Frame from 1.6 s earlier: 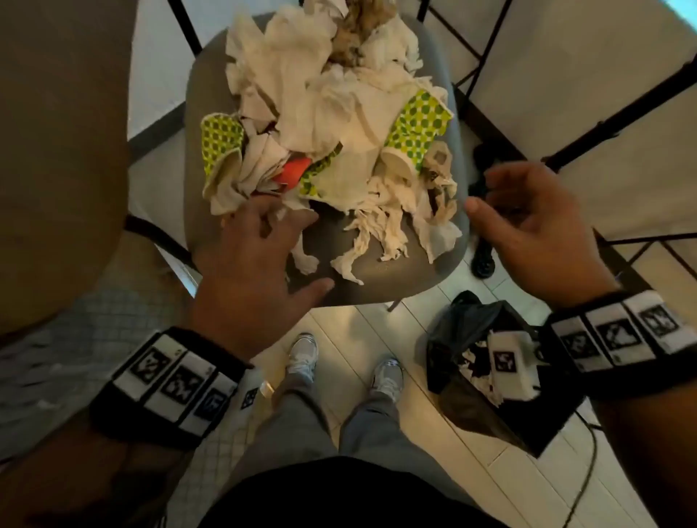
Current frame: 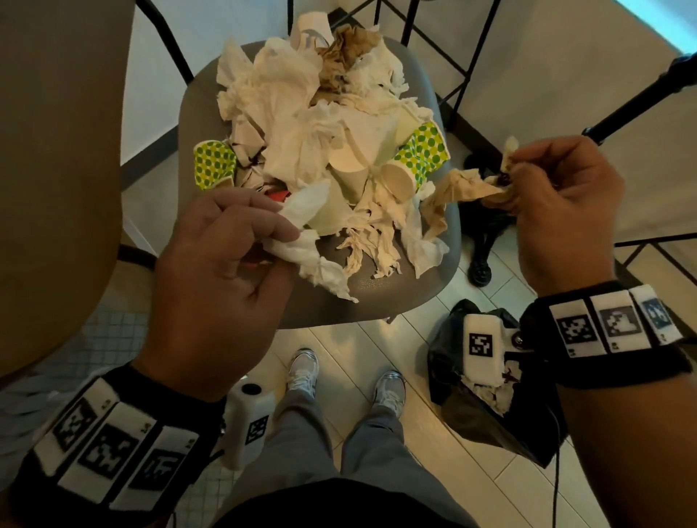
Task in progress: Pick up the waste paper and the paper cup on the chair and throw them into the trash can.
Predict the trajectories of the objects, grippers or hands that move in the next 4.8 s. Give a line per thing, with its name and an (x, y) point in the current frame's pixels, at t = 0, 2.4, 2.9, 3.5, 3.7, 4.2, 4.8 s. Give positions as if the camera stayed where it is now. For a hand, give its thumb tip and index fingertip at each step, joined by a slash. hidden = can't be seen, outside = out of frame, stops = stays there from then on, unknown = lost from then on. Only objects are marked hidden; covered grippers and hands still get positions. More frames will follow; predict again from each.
twisted white tissue: (305, 242) (561, 348) (529, 378) hidden hidden hidden hidden
light brown napkin strip: (463, 191) (559, 387) (514, 380) stops
left hand: (293, 250)/(286, 237) (545, 351)/(556, 342) (531, 396)/(535, 361) unknown
right hand: (519, 162)/(514, 152) (599, 391)/(594, 391) (573, 426)/(561, 426) unknown

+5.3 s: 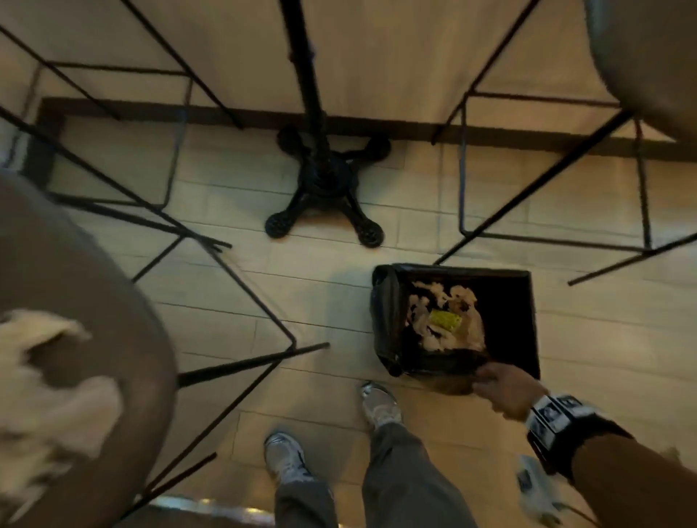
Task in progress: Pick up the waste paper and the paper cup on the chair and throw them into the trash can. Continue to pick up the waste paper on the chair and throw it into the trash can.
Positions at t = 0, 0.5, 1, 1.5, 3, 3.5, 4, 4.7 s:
crumpled brown and red paper: hidden outside outside outside (466, 328) (456, 327) hidden hidden
crumpled white tissue wad: hidden (121, 330) (121, 330) (129, 317) (493, 326) hidden hidden hidden

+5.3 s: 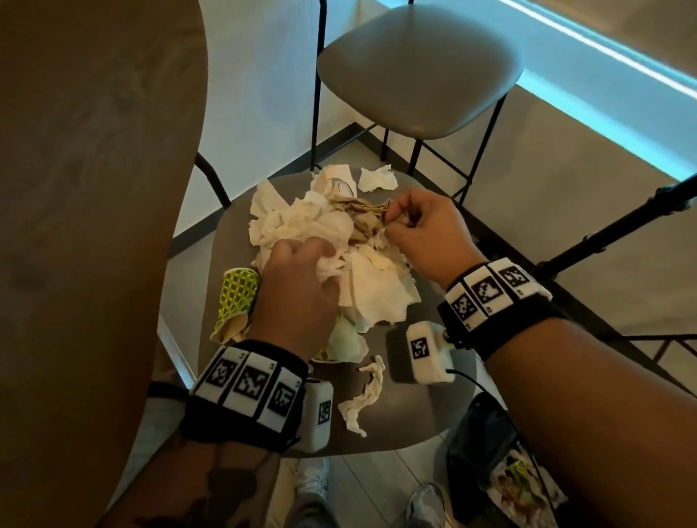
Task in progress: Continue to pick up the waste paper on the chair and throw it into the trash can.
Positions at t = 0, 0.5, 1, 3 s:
large white napkin: (314, 231) (324, 218) (326, 237) (606, 502)
crumpled brown paper: (363, 216) (393, 200) (443, 216) outside
left hand: (335, 273)/(336, 246) (322, 241)/(318, 251) (329, 263)/(323, 277) outside/(576, 475)
right hand: (388, 227)/(385, 220) (423, 212)/(430, 206) (471, 235)/(477, 231) outside

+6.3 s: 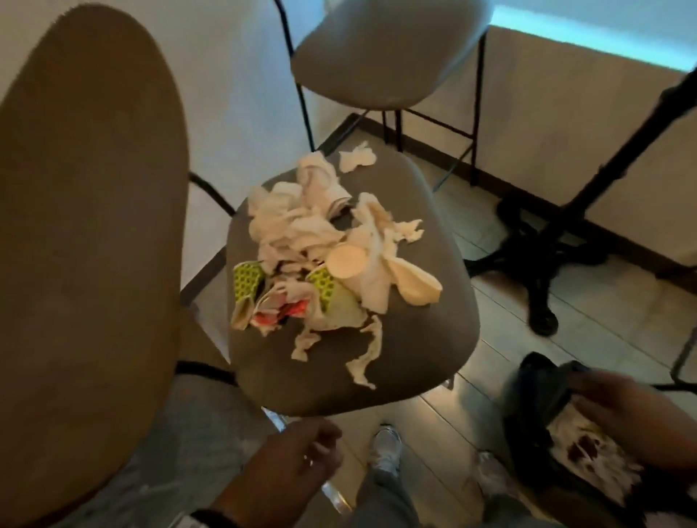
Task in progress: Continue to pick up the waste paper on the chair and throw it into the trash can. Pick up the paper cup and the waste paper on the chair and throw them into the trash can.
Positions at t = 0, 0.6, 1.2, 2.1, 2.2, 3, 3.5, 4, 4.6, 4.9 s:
green patterned cup with red wrapper: (248, 287) (248, 287) (242, 295) (461, 258) (619, 310) (644, 442) hidden hidden hidden hidden
flattened white paper cup: (415, 282) (428, 266) (429, 269) (668, 397) outside (692, 473) hidden hidden hidden hidden

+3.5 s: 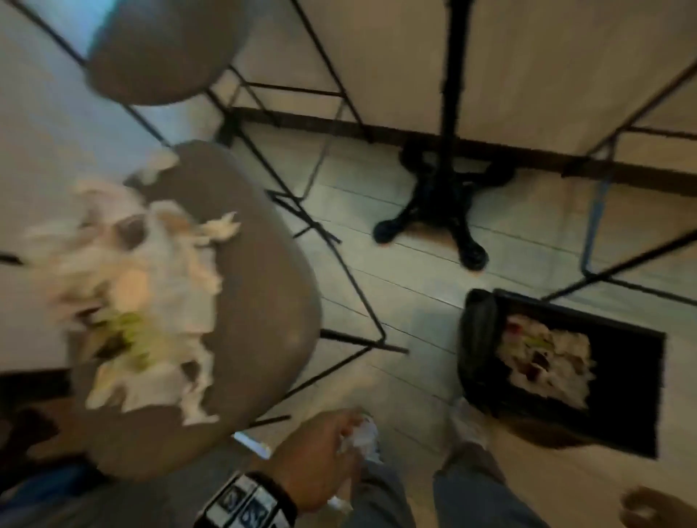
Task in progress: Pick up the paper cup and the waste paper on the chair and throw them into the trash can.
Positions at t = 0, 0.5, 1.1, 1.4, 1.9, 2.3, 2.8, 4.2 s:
crushed green cup with tissue: (131, 343) (131, 343) (131, 343) (153, 329) (135, 313) (181, 303) (498, 353) (528, 348)
white paper cup with napkin: (136, 290) (136, 290) (139, 299) (141, 301) (73, 286) (267, 287) (637, 411) hidden
left hand: (368, 445)/(369, 423) outside (161, 364)/(68, 308) (176, 359)/(121, 305) (118, 350)/(55, 311) (144, 350)/(89, 304) (529, 378)/(531, 341) (147, 458)/(131, 425)

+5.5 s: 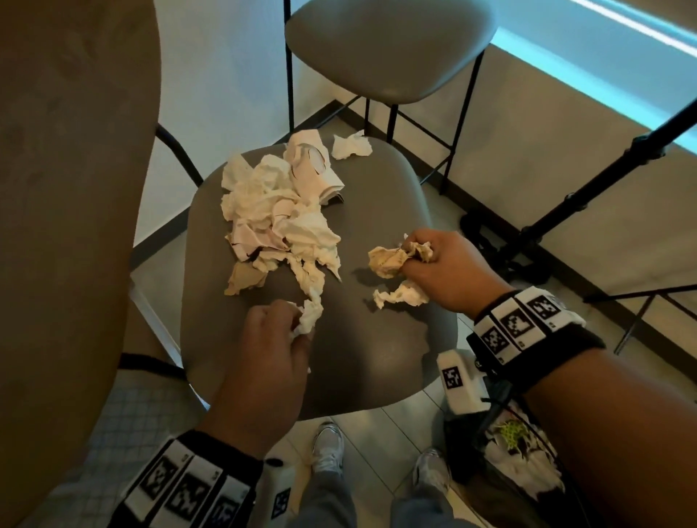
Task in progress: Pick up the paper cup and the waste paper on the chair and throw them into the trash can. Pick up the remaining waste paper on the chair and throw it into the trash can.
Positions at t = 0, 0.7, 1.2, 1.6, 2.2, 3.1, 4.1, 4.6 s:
small white tissue scrap: (308, 316) (576, 413) (558, 457) hidden hidden hidden hidden hidden
brown and white paper scraps: (397, 269) (631, 525) (598, 503) (585, 472) hidden hidden hidden hidden
bunch of crumpled white napkins: (278, 220) (278, 220) (278, 220) (278, 220) (278, 220) (278, 220) (307, 226) (316, 220)
crumpled white printed paper: (313, 168) (313, 168) (313, 168) (313, 168) (313, 168) (313, 168) (361, 203) (378, 210)
left hand: (310, 330)/(309, 320) (576, 427)/(571, 427) (571, 476)/(550, 451) (552, 466)/(530, 423) (431, 437)/(446, 434) (338, 235)/(268, 172) (302, 229)/(296, 231) (377, 281)/(369, 227)
right hand: (394, 261)/(401, 264) (619, 525)/outside (598, 508)/(595, 522) (590, 505)/(581, 505) unknown

